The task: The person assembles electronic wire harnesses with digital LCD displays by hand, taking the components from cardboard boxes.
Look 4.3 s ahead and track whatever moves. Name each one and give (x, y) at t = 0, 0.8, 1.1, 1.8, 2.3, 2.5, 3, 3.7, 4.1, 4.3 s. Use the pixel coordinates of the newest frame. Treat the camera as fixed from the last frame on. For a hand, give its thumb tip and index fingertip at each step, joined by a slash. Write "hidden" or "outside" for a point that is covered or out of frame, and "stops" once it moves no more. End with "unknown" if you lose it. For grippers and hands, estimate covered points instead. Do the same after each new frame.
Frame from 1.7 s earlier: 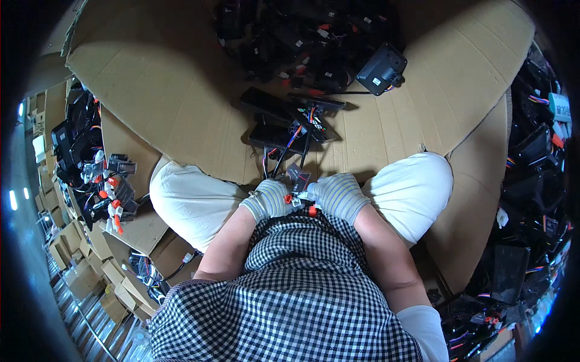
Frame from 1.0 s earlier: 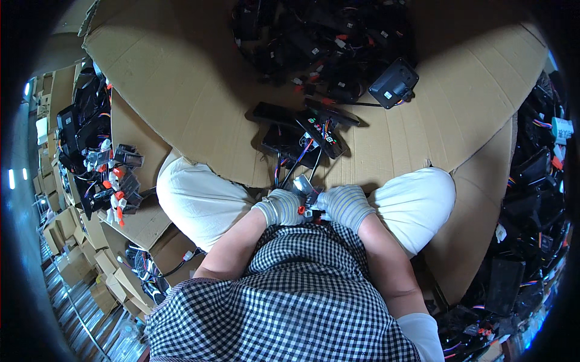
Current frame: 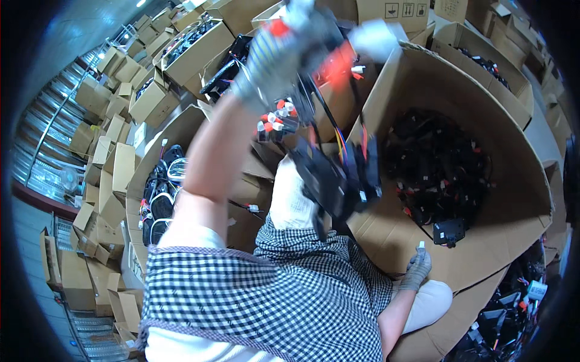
white test connector with cable: (421, 247) (392, 249) (407, 243) (406, 237) (432, 218) (438, 222) (410, 231) (383, 269) (382, 287) (380, 279)
black LCD display with wire harness: (449, 232) (449, 232) (449, 232) (448, 225) (420, 213) (418, 199) (411, 204) (409, 215) (401, 235) (433, 199)
left hand: (320, 35)/(331, 32) (370, 170)/(383, 159) (395, 218)/(397, 209) (378, 230)/(379, 222) (419, 217)/(421, 209) (422, 224)/(422, 218) (411, 230)/(407, 227) (396, 254)/(387, 258) (379, 237)/(383, 232) (414, 190)/(417, 196)
right hand: (422, 247)/(417, 249) (394, 253)/(392, 256) (407, 245)/(406, 252) (410, 236)/(408, 244) (434, 223)/(425, 227) (444, 223)/(430, 227) (414, 235)/(412, 234) (394, 275)/(386, 277) (390, 291)/(381, 290) (390, 281)/(381, 280)

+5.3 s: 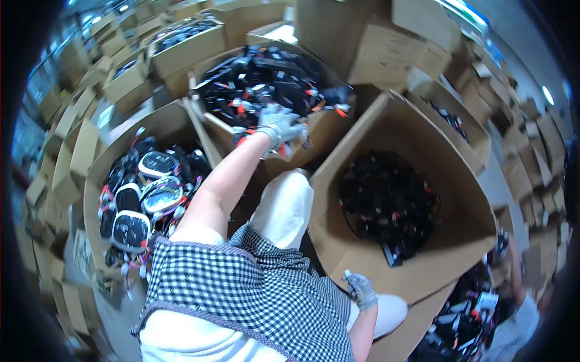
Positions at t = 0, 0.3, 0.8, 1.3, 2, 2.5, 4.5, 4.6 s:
white test connector with cable: (348, 274) (385, 275) (367, 265) (345, 271) (311, 298) (321, 311) (480, 271) (469, 262)
left hand: (300, 131)/(295, 116) (315, 126)/(311, 105) (277, 151)/(282, 139) (266, 120)/(276, 124) (281, 181)/(274, 179) (298, 182)/(301, 177) (370, 109)/(364, 105) (373, 107)/(368, 101)
right hand: (350, 276)/(345, 280) (386, 280)/(384, 274) (363, 274)/(367, 263) (341, 286)/(347, 267) (308, 310)/(310, 296) (317, 320)/(318, 309) (462, 258)/(461, 261) (462, 255)/(461, 258)

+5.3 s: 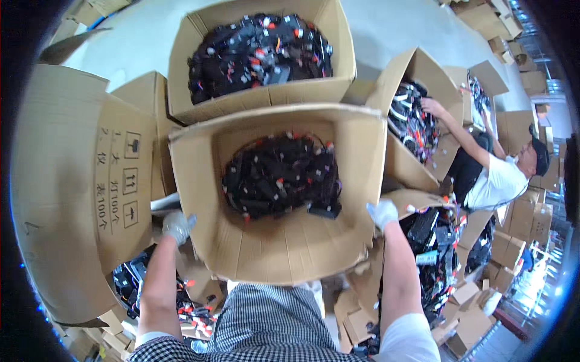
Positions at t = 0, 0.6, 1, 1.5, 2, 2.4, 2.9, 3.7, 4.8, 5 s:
white test connector with cable: hidden hidden hidden hidden hidden hidden hidden (430, 179) (393, 124) (400, 125)
large open cardboard box of displays: (279, 190) (287, 249) (286, 262) (289, 199) (262, 14) (247, 59) (264, 27) (272, 25) stops
black LCD display with wire harness: hidden hidden hidden hidden hidden hidden hidden hidden (382, 43) (347, 51)
left hand: (193, 218)/(186, 221) (174, 285)/(162, 285) (151, 296)/(147, 284) (85, 283)/(86, 273) (111, 102)/(108, 123) (124, 180)/(119, 186) (113, 123)/(107, 132) (256, 110)/(243, 100) outside (213, 45)/(212, 45)
right hand: (366, 204)/(372, 207) (398, 266)/(404, 259) (390, 194)/(392, 165) (356, 136)/(359, 104) (447, 87)/(445, 94) (430, 105)/(435, 100) (432, 67)/(432, 73) (427, 183)/(424, 182) (390, 145)/(384, 135) (397, 148)/(388, 135)

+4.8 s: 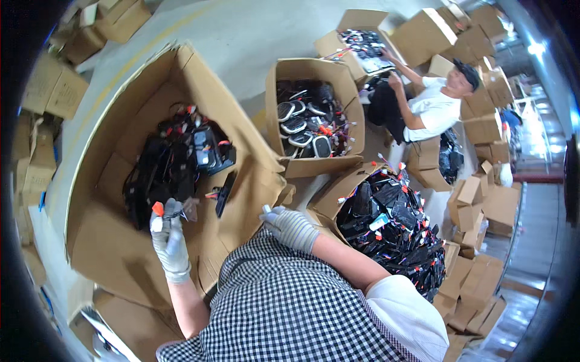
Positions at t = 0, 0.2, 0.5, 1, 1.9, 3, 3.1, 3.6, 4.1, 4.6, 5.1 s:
white test connector with cable: (267, 210) (271, 208) (255, 217) (237, 250) (250, 290) (244, 299) (237, 294) (244, 215) (257, 215) (246, 214) (252, 228)
black LCD display with wire harness: (224, 193) (218, 187) (188, 243) (194, 240) (213, 232) (194, 234) (196, 237) (188, 215) (192, 217) (183, 229) (188, 233)
left hand: (169, 223)/(164, 206) (169, 246)/(168, 243) (222, 258)/(216, 252) (240, 254)/(232, 242) (227, 232)/(219, 227) (202, 243)/(203, 233) (209, 247)/(209, 240) (209, 205)/(204, 204) (216, 189)/(213, 185) (233, 238)/(229, 229) (246, 246)/(237, 235)
right hand: (270, 227)/(267, 219) (275, 225)/(268, 219) (258, 224)/(249, 213) (239, 250)/(248, 259) (256, 292)/(262, 291) (248, 298)/(243, 299) (241, 294)/(239, 294) (244, 218)/(245, 225) (257, 216)/(258, 223) (247, 214)/(247, 225) (256, 217)/(258, 236)

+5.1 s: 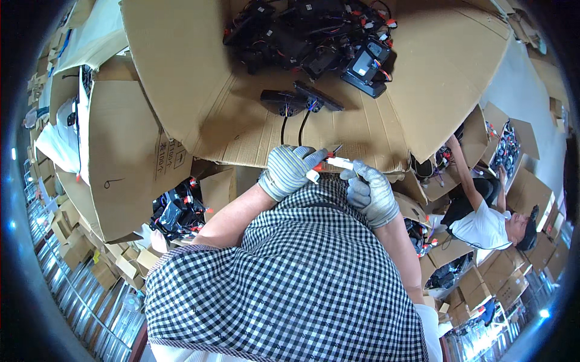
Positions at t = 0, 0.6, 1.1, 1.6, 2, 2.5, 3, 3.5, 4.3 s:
white test connector with cable: (348, 165) (335, 174) (321, 182) (315, 180) (354, 164) (346, 167) (347, 157) (324, 192) (333, 184)
black LCD display with wire harness: (282, 100) (280, 99) (283, 100) (284, 102) (280, 95) (277, 87) (270, 84) (267, 101) (271, 99)
black LCD display with wire harness: (318, 96) (316, 99) (321, 106) (322, 109) (335, 82) (315, 87) (294, 94) (301, 106) (305, 104)
black LCD display with wire harness: (321, 61) (321, 61) (321, 61) (321, 61) (321, 61) (328, 59) (317, 113) (346, 111) (346, 113)
left hand: (319, 167)/(323, 152) (318, 183)/(322, 171) (309, 193)/(306, 184) (301, 191)/(296, 183) (323, 103)/(326, 94) (338, 81)/(330, 82) (307, 159)/(312, 150) (324, 186)/(332, 166) (316, 181)/(320, 160)
right hand: (361, 161)/(344, 176) (344, 171)/(335, 183) (319, 181)/(319, 186) (315, 179)/(313, 181) (359, 161)/(348, 167) (351, 166)/(339, 172) (354, 159)/(343, 157) (319, 185)/(317, 177) (341, 184)/(333, 197)

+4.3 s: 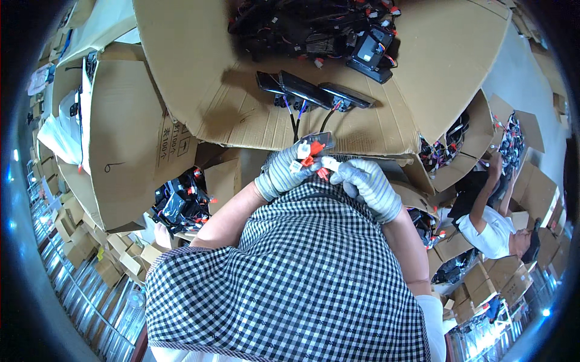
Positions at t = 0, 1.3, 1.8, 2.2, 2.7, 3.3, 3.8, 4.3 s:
white test connector with cable: (335, 167) (313, 200) (306, 202) (340, 174) (323, 162) (334, 152) (375, 95) (361, 118)
black LCD display with wire harness: (272, 85) (260, 104) (257, 110) (158, 217) hidden hidden hidden hidden
black LCD display with wire harness: (305, 90) (292, 114) (283, 117) (168, 221) hidden hidden hidden hidden
black LCD display with wire harness: (346, 95) (334, 112) (324, 122) (187, 252) hidden hidden hidden hidden
left hand: (319, 166)/(323, 145) (297, 216)/(296, 206) (287, 215)/(289, 206) (180, 260)/(186, 246) (138, 210)/(138, 207) (157, 203)/(161, 198) (280, 89)/(285, 92) (359, 22)/(357, 14)
right hand: (344, 166)/(336, 180) (308, 206)/(303, 206) (305, 208)/(308, 211) (337, 184)/(340, 185) (328, 155)/(331, 158) (338, 152)/(339, 162) (381, 96)/(373, 107) (366, 125)/(363, 125)

